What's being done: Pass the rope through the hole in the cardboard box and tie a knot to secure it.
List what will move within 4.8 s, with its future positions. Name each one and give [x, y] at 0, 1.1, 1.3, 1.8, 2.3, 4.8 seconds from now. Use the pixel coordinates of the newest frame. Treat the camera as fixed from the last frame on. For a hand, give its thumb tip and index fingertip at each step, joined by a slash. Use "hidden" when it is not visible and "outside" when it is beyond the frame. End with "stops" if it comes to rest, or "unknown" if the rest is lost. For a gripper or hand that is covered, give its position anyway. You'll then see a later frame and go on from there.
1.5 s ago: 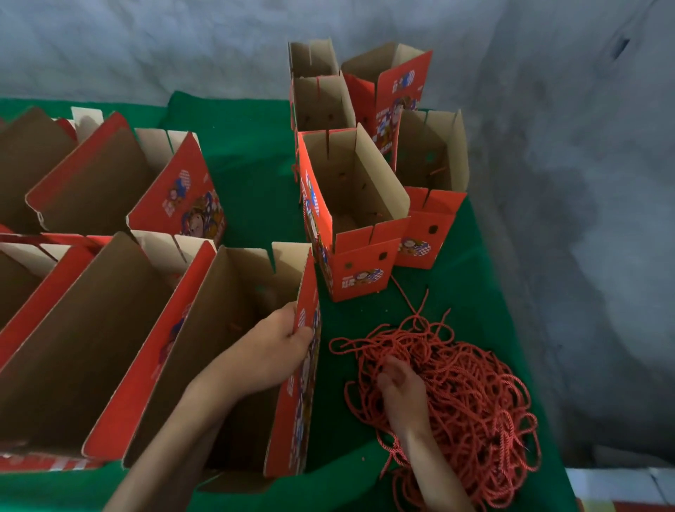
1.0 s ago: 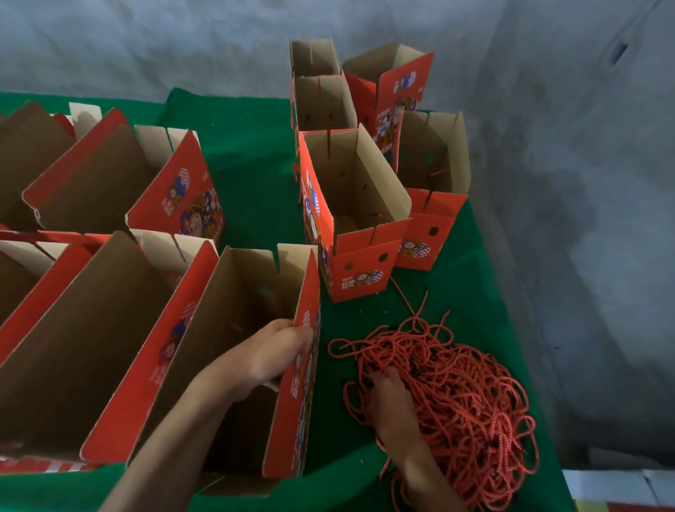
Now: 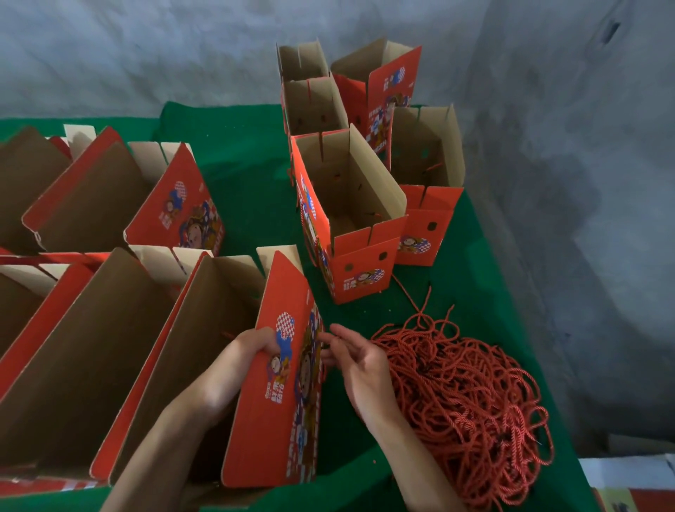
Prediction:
red printed cardboard box: [227, 367] [247, 368] [244, 368] [252, 360] [251, 361] [246, 348]
left hand: [273, 346]/[268, 336] [307, 325]/[329, 334] [307, 320]/[329, 330] [313, 327]/[336, 338] [316, 345]/[321, 333] [291, 319]/[297, 343]
right hand: [332, 339]/[330, 328] [332, 329]/[324, 332] [332, 326]/[323, 331] [333, 326]/[326, 332] [323, 346]/[322, 344] [316, 385]/[315, 391]

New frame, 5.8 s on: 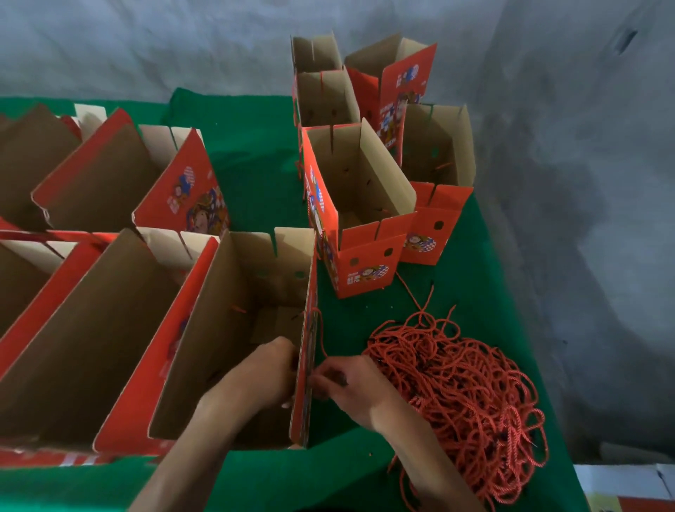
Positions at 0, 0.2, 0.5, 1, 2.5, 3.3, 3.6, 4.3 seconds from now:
red printed cardboard box: [245, 336] [244, 336] [247, 328] [264, 265] [270, 171] stops
red printed cardboard box: [105, 338] [105, 338] [105, 338] [105, 338] [249, 351] [232, 366] stops
short red rope: [322, 340] [323, 338] [317, 333] [324, 302] hidden hidden hidden hidden
short red rope: hidden hidden hidden hidden [361, 390] [354, 377] [326, 372] [338, 346]
left hand: [305, 374]/[301, 360] [300, 374]/[297, 360] [295, 371]/[294, 359] [283, 284]/[297, 276] [331, 312]/[330, 308] [309, 321]/[311, 320] [303, 325]/[304, 319] [301, 324]/[300, 320]
right hand: [309, 374]/[313, 383] [305, 387]/[306, 385] [293, 443]/[304, 368] [300, 331]/[327, 326] [343, 385]/[362, 370] [354, 357]/[355, 344] [358, 387]/[354, 377] [337, 349]/[342, 352]

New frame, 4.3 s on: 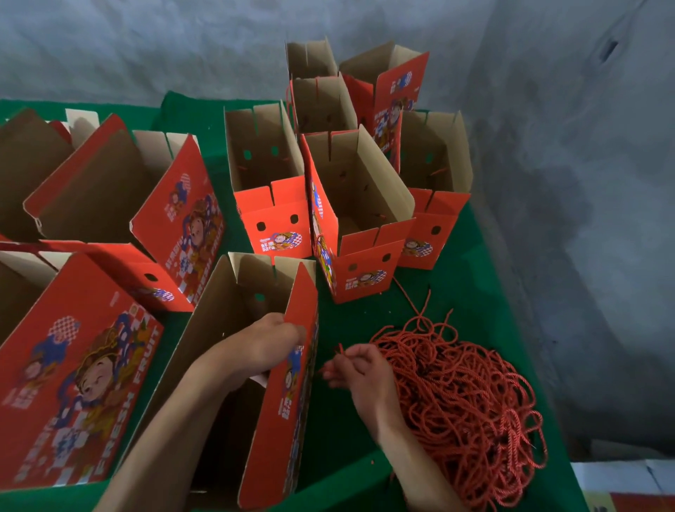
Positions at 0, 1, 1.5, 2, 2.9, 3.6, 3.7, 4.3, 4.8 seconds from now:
red printed cardboard box: [234, 375] [234, 374] [228, 375] [240, 370] [247, 355] [241, 330] [239, 331] [232, 331] [228, 333]
short red rope: [340, 354] [325, 352] [319, 347] [319, 345] [351, 322] [320, 361] [318, 361] [314, 350] [303, 347]
left hand: [304, 332]/[302, 328] [297, 335]/[297, 340] [290, 311]/[294, 330] [310, 327]/[319, 342] [317, 348]/[334, 316] [300, 353]/[304, 343] [298, 352]/[297, 344] [273, 352]/[283, 344] [271, 353]/[280, 348]
right hand: [339, 356]/[344, 359] [330, 350]/[324, 349] [322, 341]/[318, 347] [316, 336]/[311, 344] [361, 306]/[358, 318] [344, 331]/[343, 325] [336, 326]/[336, 312] [322, 325]/[321, 320] [301, 364]/[301, 369]

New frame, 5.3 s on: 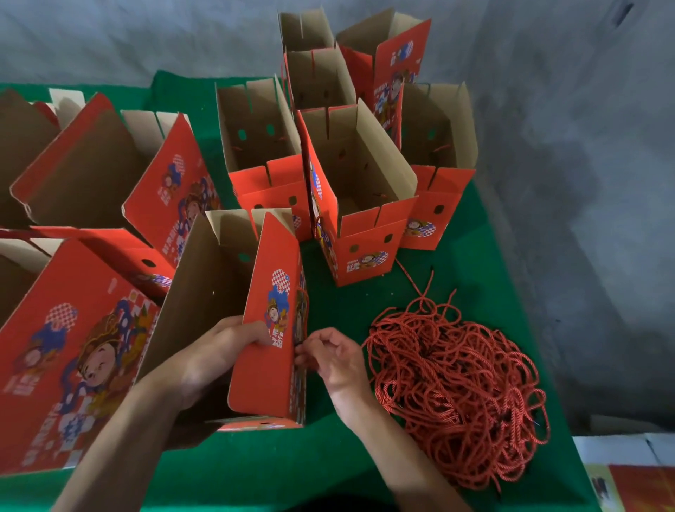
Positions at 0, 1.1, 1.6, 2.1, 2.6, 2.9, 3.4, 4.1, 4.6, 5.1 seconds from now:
red printed cardboard box: [232, 319] [239, 318] [243, 316] [235, 323] [285, 297] [238, 303] [248, 351] [252, 362] [242, 365] [221, 352]
short red rope: hidden hidden [369, 345] [367, 345] [361, 383] [359, 372] [339, 331] [325, 326] [342, 337] [345, 284]
left hand: [273, 334]/[282, 329] [281, 355]/[290, 349] [283, 366]/[283, 366] [161, 306]/[220, 277] [232, 317]/[233, 288] [272, 323]/[238, 322] [313, 318]/[299, 324] [310, 326]/[309, 306] [291, 309]/[286, 309] [292, 289]/[287, 288]
right hand: [305, 347]/[305, 347] [302, 365]/[306, 364] [379, 334]/[374, 328] [360, 337]/[368, 337] [369, 320]/[368, 323] [371, 320]/[367, 321] [334, 330]/[326, 327] [320, 316]/[313, 327] [358, 336]/[359, 349] [364, 279]/[355, 280]

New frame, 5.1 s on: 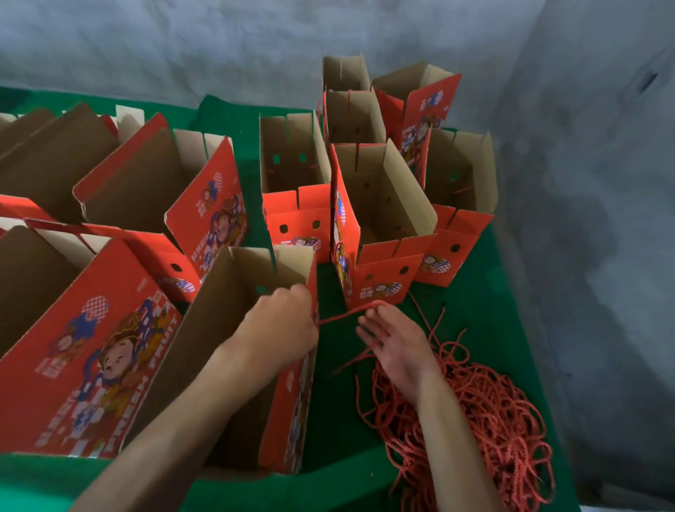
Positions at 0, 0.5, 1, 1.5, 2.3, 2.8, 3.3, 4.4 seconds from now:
red printed cardboard box: [241, 359] [247, 329] [245, 327] [251, 327] [252, 327] [251, 328] [251, 328] [254, 311]
short red rope: [359, 309] [342, 356] [331, 336] [327, 331] [328, 331] [328, 331] [328, 334] [315, 336]
left hand: [309, 308]/[305, 307] [316, 333]/[310, 342] [289, 320]/[300, 346] [296, 315]/[304, 331] [303, 321]/[304, 346] [297, 301]/[313, 340] [294, 301]/[313, 337] [300, 346]/[305, 340]
right hand: [377, 307]/[369, 307] [334, 388]/[334, 375] [305, 372]/[306, 370] [312, 362]/[308, 361] [312, 365]/[307, 370] [308, 367]/[306, 373] [306, 371]/[299, 373] [301, 375]/[302, 348]

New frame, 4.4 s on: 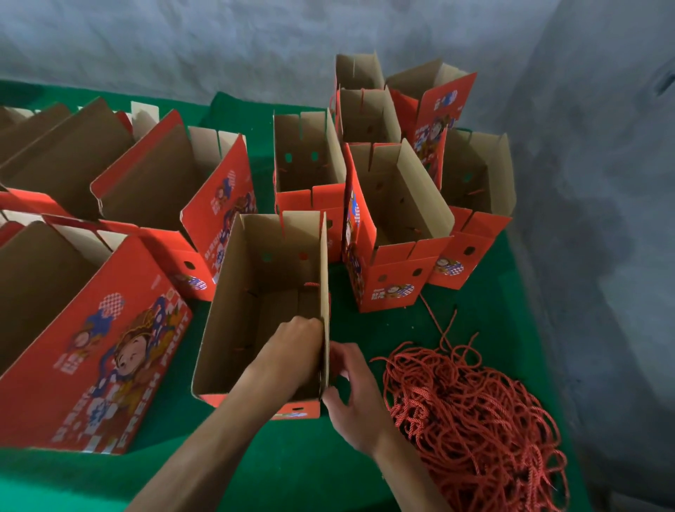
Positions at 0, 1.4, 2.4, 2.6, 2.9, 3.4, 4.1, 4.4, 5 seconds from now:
red printed cardboard box: [269, 311] [313, 218] [311, 183] stops
red printed cardboard box: [177, 206] [177, 206] [239, 257] [256, 296] [264, 308] [252, 341] [255, 374] stops
short red rope: hidden hidden hidden hidden hidden [368, 393] [341, 351] [333, 349] [339, 350]
left hand: [314, 347]/[318, 341] [227, 226]/[215, 191] [296, 262]/[294, 241] [315, 304]/[311, 268] [320, 264]/[305, 253] [316, 297]/[315, 279] [326, 301]/[327, 322] [312, 301]/[321, 328] [336, 350]/[337, 356]
right hand: [315, 376]/[316, 350] [296, 295]/[300, 271] [290, 240]/[288, 238] [302, 255]/[288, 273] [310, 290]/[299, 291] [377, 358]/[381, 363] [339, 352]/[329, 355] [331, 355]/[328, 349] [337, 347]/[326, 351]

